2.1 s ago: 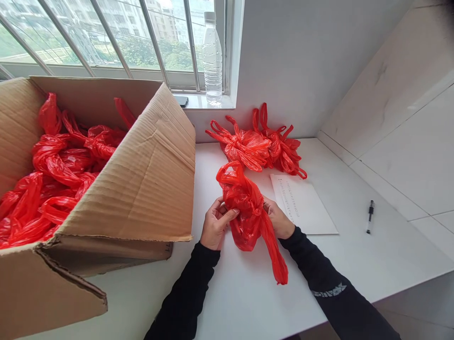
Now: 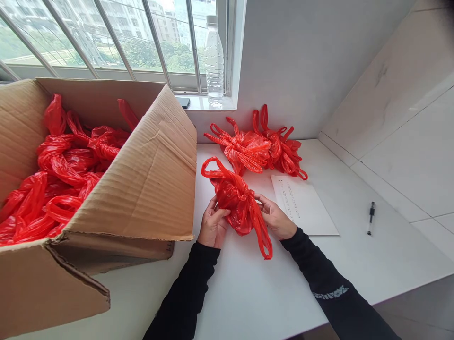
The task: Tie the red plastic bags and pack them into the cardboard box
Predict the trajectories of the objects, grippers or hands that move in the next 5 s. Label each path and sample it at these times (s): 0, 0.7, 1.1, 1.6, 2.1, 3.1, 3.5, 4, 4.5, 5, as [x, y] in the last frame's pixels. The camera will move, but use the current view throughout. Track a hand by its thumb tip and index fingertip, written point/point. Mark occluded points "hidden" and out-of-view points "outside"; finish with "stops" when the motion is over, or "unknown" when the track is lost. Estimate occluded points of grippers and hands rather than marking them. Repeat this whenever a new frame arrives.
knotted red plastic bag: [237, 199] [235, 196] [232, 193] [234, 193] [240, 194] [244, 196] [238, 205] [234, 205] [240, 219] [244, 219]
left hand: [231, 209]/[224, 192] [230, 206]/[221, 190] [224, 201]/[219, 188] [227, 204]/[222, 188] [241, 212]/[228, 190] [239, 213]/[229, 192] [227, 201]/[231, 193] [230, 208]/[233, 194] [231, 205]/[238, 217] [238, 210]/[239, 216]
right hand: [252, 210]/[245, 195] [264, 194]/[249, 190] [250, 216]/[242, 200] [250, 214]/[246, 196] [248, 212]/[249, 194] [254, 204]/[250, 194] [262, 208]/[247, 197] [262, 224]/[244, 197] [253, 208]/[252, 188] [265, 196]/[255, 192]

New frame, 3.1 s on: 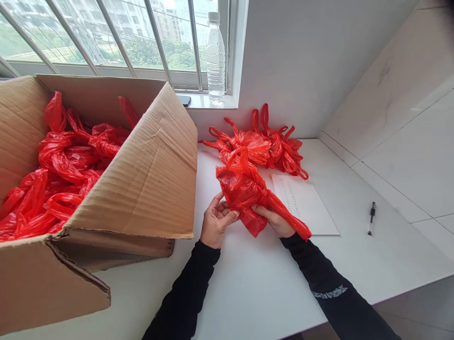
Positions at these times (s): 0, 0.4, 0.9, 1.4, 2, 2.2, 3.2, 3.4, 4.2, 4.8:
knotted red plastic bag: [245, 195] [239, 204] [234, 203] [240, 217] [244, 218] [247, 224] [244, 214] [243, 216] [252, 214] [250, 214]
left hand: [239, 212]/[229, 190] [228, 199]/[231, 191] [230, 207]/[233, 192] [231, 204]/[238, 215] [238, 208]/[239, 215] [245, 214]/[246, 215] [236, 203]/[241, 195] [239, 209]/[239, 200] [245, 213]/[246, 207] [240, 208]/[243, 210]
right hand: [254, 203]/[250, 192] [262, 207]/[247, 196] [263, 223]/[245, 196] [254, 207]/[253, 187] [266, 195]/[255, 190] [258, 202]/[251, 191] [260, 197]/[254, 184] [250, 214]/[247, 191] [257, 200]/[255, 196] [258, 199]/[255, 198]

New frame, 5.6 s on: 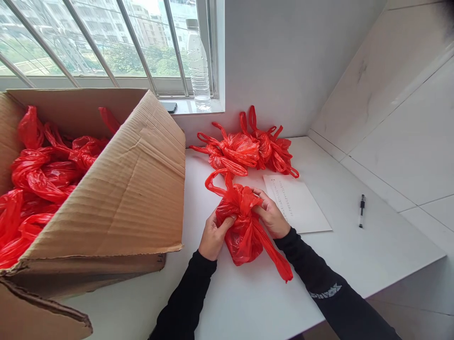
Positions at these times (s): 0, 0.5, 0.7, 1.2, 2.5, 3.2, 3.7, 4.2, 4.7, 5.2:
knotted red plastic bag: [240, 222] [240, 226] [240, 224] [238, 206] [246, 215] [243, 212] [237, 217] [232, 230] [235, 226] [229, 220]
right hand: [250, 204]/[247, 191] [249, 209]/[248, 197] [249, 206]/[247, 194] [241, 213]/[242, 191] [251, 206]/[246, 203] [246, 207]/[243, 193] [249, 205]/[245, 194] [249, 202]/[246, 198] [248, 204]/[244, 200] [248, 203]/[242, 190]

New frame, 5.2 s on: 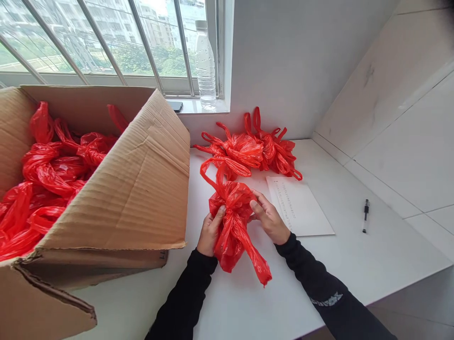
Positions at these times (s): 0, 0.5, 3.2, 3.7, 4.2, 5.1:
knotted red plastic bag: [231, 220] [233, 213] [121, 142] stops
knotted red plastic bag: [228, 161] [228, 161] [211, 164] [227, 186] [231, 220] [233, 225]
right hand: [251, 204]/[246, 190] [243, 214]/[241, 198] [192, 137]/[198, 135] [229, 166]/[227, 170] [241, 202]/[231, 197] [241, 206]/[234, 199]

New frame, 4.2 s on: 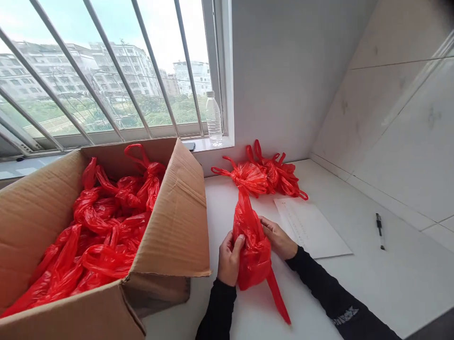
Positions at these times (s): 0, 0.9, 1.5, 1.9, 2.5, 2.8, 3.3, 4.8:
knotted red plastic bag: [250, 245] [254, 251] [250, 244] [252, 239] [241, 232] [240, 231] [247, 231] [244, 234]
left hand: [243, 237]/[246, 233] [250, 239]/[250, 233] [238, 231]/[237, 226] [244, 235]/[240, 221] [232, 230]/[232, 226] [231, 229]/[233, 222] [242, 234]/[238, 222] [244, 237]/[236, 227]
right hand: [258, 226]/[249, 222] [260, 229]/[251, 223] [260, 224]/[251, 217] [258, 233]/[252, 220] [253, 242]/[247, 228] [253, 238]/[247, 228] [259, 227]/[257, 229] [259, 230]/[255, 233]

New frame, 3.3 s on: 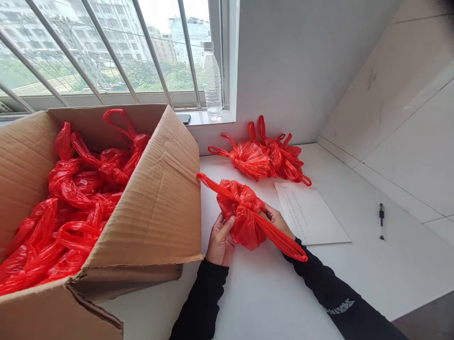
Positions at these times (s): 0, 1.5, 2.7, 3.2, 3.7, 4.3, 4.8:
left hand: [236, 217]/[233, 204] [238, 221]/[230, 209] [245, 223]/[233, 207] [243, 223]/[231, 207] [235, 218]/[228, 206] [242, 222]/[237, 212] [244, 223]/[239, 210]
right hand: [256, 211]/[252, 213] [255, 215]/[250, 217] [253, 220]/[250, 203] [253, 221]/[251, 212] [258, 214]/[248, 211] [258, 214]/[248, 212] [259, 211]/[254, 210]

